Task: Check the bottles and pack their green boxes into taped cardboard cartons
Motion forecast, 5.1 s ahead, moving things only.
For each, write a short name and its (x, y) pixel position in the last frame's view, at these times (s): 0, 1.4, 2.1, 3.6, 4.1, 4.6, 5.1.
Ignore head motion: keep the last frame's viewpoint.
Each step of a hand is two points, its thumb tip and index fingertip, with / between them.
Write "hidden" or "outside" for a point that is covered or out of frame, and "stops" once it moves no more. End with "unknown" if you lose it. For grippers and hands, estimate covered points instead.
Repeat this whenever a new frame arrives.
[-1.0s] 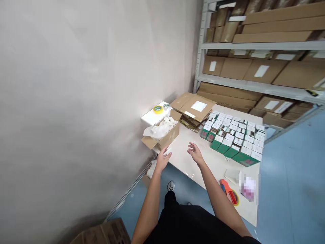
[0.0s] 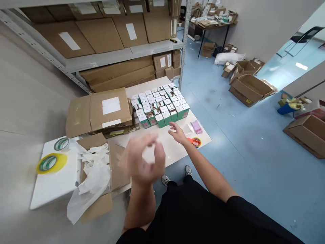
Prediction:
orange and blue tape dispenser: (194, 142) (190, 138) (191, 123) (129, 142) (71, 173) (55, 192) (50, 191)
left hand: (159, 137)/(152, 126) (172, 139)/(167, 136) (197, 129)/(198, 129) (58, 182)/(9, 181) outside outside outside
right hand: (169, 131)/(169, 123) (192, 141)/(193, 140) (194, 130)/(190, 126) (130, 149)/(132, 144) (76, 181)/(76, 174) (60, 196)/(58, 194) (62, 182)/(57, 176)

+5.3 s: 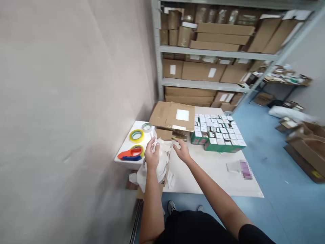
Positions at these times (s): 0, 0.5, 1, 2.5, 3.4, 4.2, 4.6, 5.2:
small green box with white lid: (212, 144) (212, 144) (213, 140) (210, 164) (207, 162) stops
left hand: (158, 143)/(155, 138) (204, 134)/(202, 130) (212, 138)/(210, 138) (208, 165)/(208, 160) (209, 165)/(209, 159) (205, 155)/(202, 155) (210, 165)/(208, 154) (209, 166)/(206, 155)
right hand: (174, 145)/(173, 139) (219, 142)/(219, 137) (223, 138)/(225, 131) (213, 167)/(215, 161) (214, 172)/(209, 162) (209, 164)/(209, 161) (212, 160)/(213, 156) (207, 163)/(208, 158)

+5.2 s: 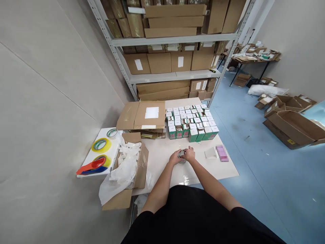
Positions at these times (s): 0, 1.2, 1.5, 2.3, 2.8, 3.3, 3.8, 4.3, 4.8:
pale blue bottle: (182, 154) (202, 129) (196, 133) (191, 135) (190, 132) (188, 132) (184, 133) (183, 134) (180, 139)
left hand: (183, 160)/(182, 149) (192, 142)/(185, 122) (194, 135)/(185, 117) (197, 130)/(174, 108) (196, 128)/(171, 109) (194, 126)/(172, 108) (189, 125)/(170, 110) (186, 125)/(173, 111) (181, 129)/(172, 119)
right hand: (182, 157)/(184, 152) (200, 111)/(202, 111) (194, 119)/(198, 116) (189, 146)/(192, 120) (188, 145)/(193, 118) (186, 146)/(194, 119) (184, 147)/(191, 121) (184, 146)/(190, 122) (183, 150)/(186, 129)

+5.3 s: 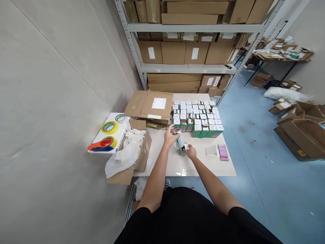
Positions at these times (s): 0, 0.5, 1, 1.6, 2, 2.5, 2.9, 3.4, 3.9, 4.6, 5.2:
small green box with white lid: (183, 150) (182, 151) (183, 149) (182, 150) (181, 149) (181, 149) (181, 149) (181, 149) (171, 137) stops
pale blue bottle: (178, 138) (180, 143) (182, 146) hidden hidden hidden hidden hidden hidden hidden hidden
left hand: (180, 135)/(175, 125) (181, 141)/(178, 132) (183, 151)/(183, 143) (180, 147)/(178, 145) (181, 146)/(181, 145) (180, 148)/(180, 143) (180, 150)/(181, 147) (179, 153)/(182, 147) (170, 142)/(172, 135) (147, 141)/(146, 135) (89, 168)/(86, 164)
right hand: (184, 149)/(187, 146) (186, 146)/(185, 151) (186, 147)/(185, 152) (184, 154)/(184, 148) (185, 155)/(184, 148) (186, 152)/(185, 148) (185, 151)/(185, 148) (185, 154)/(183, 149) (174, 142)/(171, 136) (160, 144)/(158, 139) (109, 153)/(107, 151)

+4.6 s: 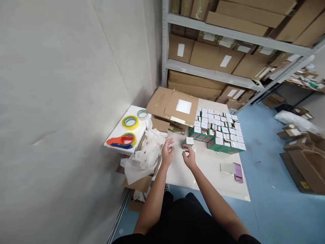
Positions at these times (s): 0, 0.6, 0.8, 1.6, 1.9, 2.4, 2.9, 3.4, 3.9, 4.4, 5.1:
orange and blue tape dispenser: (122, 141) (123, 144) (126, 140) (208, 157) (222, 175) (225, 181) stops
brown cardboard carton with white label: (173, 106) (173, 106) (173, 106) (173, 106) (173, 106) (173, 106) (173, 106) (173, 106) (172, 106) (174, 105) (174, 98)
left hand: (172, 147)/(172, 140) (112, 168)/(109, 162) (106, 171)/(103, 166) (189, 148)/(186, 144) (209, 163)/(207, 158) (235, 159)/(233, 154) (218, 144)/(214, 135) (173, 111)/(171, 104) (158, 106)/(156, 101) (154, 101)/(153, 100) (150, 95)/(150, 93)
right hand: (184, 153)/(182, 146) (127, 151)/(125, 148) (130, 147)/(129, 145) (209, 163)/(209, 162) (225, 182)/(222, 177) (243, 172)/(242, 167) (230, 143)/(228, 135) (188, 119)/(188, 113) (176, 117)/(176, 112) (178, 117)/(177, 113) (189, 115)/(190, 111)

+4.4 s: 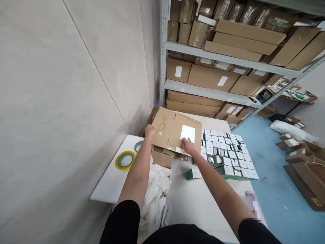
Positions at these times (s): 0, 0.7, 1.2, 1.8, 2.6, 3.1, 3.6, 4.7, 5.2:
brown cardboard carton with white label: (177, 131) (179, 127) (210, 142) (231, 176) (209, 185) (213, 206) (218, 215) (227, 219) (226, 218)
left hand: (155, 128)/(154, 127) (152, 128)/(152, 124) (177, 149)/(171, 143) (200, 188)/(192, 181) (189, 197)/(178, 185) (188, 204)/(181, 193) (192, 208)/(184, 196) (211, 210)/(203, 192) (207, 201)/(204, 195)
right hand: (183, 144)/(181, 139) (196, 145)/(197, 139) unknown

